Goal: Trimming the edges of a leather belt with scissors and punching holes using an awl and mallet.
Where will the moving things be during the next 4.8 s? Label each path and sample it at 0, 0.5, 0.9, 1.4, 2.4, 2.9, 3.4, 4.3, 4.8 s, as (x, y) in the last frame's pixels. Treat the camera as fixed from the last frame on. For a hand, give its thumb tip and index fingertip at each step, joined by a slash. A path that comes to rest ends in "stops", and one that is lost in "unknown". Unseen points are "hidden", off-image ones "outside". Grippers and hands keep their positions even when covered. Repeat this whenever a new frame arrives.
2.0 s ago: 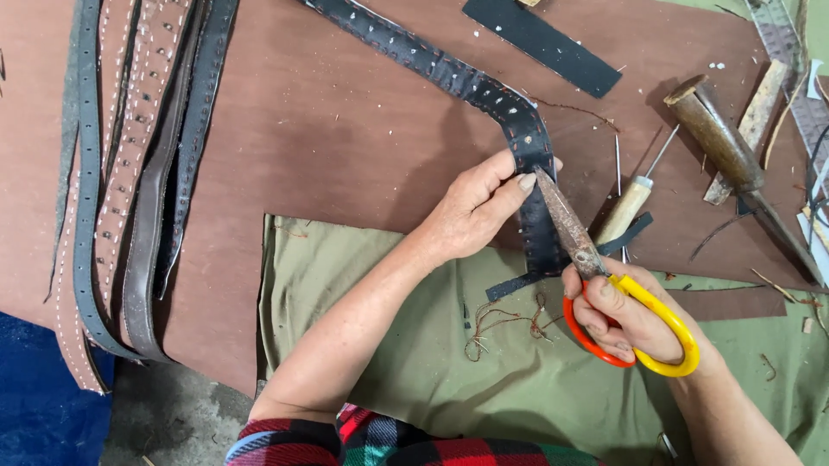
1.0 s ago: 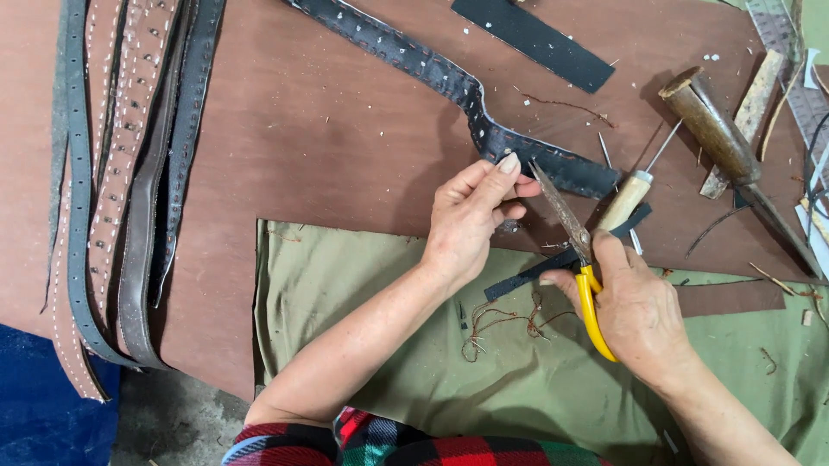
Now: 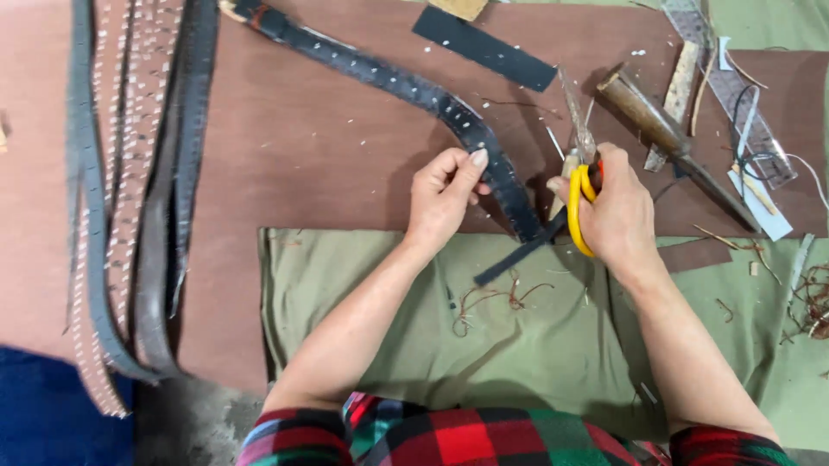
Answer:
black leather belt with buckle: (421, 93) (423, 83) (430, 85) (432, 85) (422, 87) (425, 88) (401, 100) (424, 162) (419, 169)
scissors with red and yellow handles: (586, 158) (604, 176) (604, 176) (604, 176) (604, 176) (604, 176) (604, 176) (608, 171) (673, 177)
left hand: (482, 153)/(482, 174) (480, 156)/(470, 180) (474, 158)/(465, 180) (473, 162)/(471, 178) (472, 160)/(472, 175) (471, 162)/(471, 177) (498, 162)/(498, 141) (461, 159)/(461, 153) (454, 171)/(457, 158)
right hand: (558, 187)/(597, 156) (665, 196)/(679, 147) outside outside (512, 179)/(515, 148) (498, 193)/(502, 157) (526, 213)/(513, 176) (609, 203)/(635, 178) (641, 228)/(670, 168)

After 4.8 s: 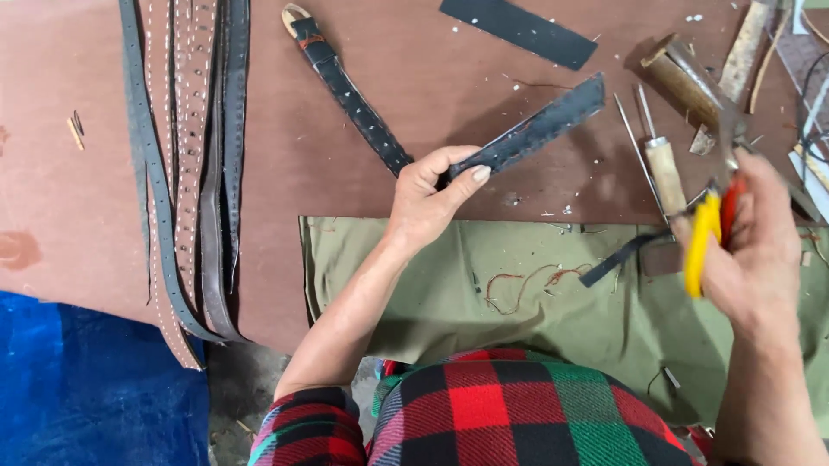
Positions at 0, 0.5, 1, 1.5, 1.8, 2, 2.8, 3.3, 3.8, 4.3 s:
black leather belt with buckle: (447, 172) (443, 182) (438, 183) (444, 181) (448, 181) (452, 181) (453, 192) (450, 184) stops
scissors with red and yellow handles: (723, 175) (603, 230) (605, 220) (609, 215) (607, 217) (601, 215) (576, 201) (581, 211) (580, 203) (581, 221)
left hand: (481, 174)/(486, 159) (481, 180)/(488, 170) (474, 179)/(481, 175) (475, 178)/(484, 178) (475, 179)/(487, 173) (471, 178)/(484, 175) (460, 158)/(472, 150) (458, 171)/(472, 163) stops
right hand: (683, 225)/(722, 162) (588, 280)/(610, 205) (594, 257)/(619, 197) (612, 241)/(618, 189) (607, 241)/(614, 196) (604, 239)/(611, 198) (608, 216)/(584, 180) (590, 234)/(585, 189) (596, 210)/(591, 182) (569, 248)/(571, 223)

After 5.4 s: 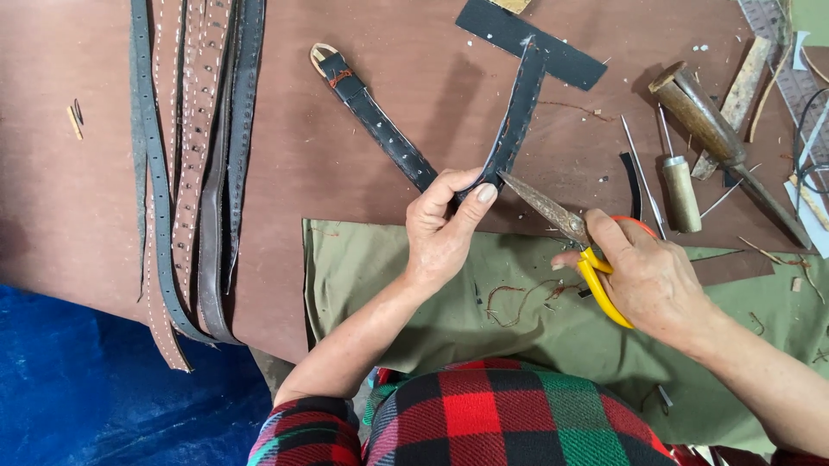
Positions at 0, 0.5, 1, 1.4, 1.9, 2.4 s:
black leather belt with buckle: (466, 194) (474, 192) (467, 201) (466, 197) (461, 168) (494, 197)
scissors with red and yellow handles: (582, 237) (576, 260) (596, 277) (597, 279) (703, 147) (678, 130)
left hand: (489, 192)/(490, 174) (494, 192)/(501, 175) (491, 204)/(504, 189) (491, 201)/(504, 189) (490, 167)/(499, 156) (532, 203)/(543, 186)
right hand: (559, 268)/(591, 219) (581, 283)/(559, 291) (659, 298)/(576, 313) (657, 306)/(577, 311) (685, 175)/(715, 143) (642, 198)/(677, 156)

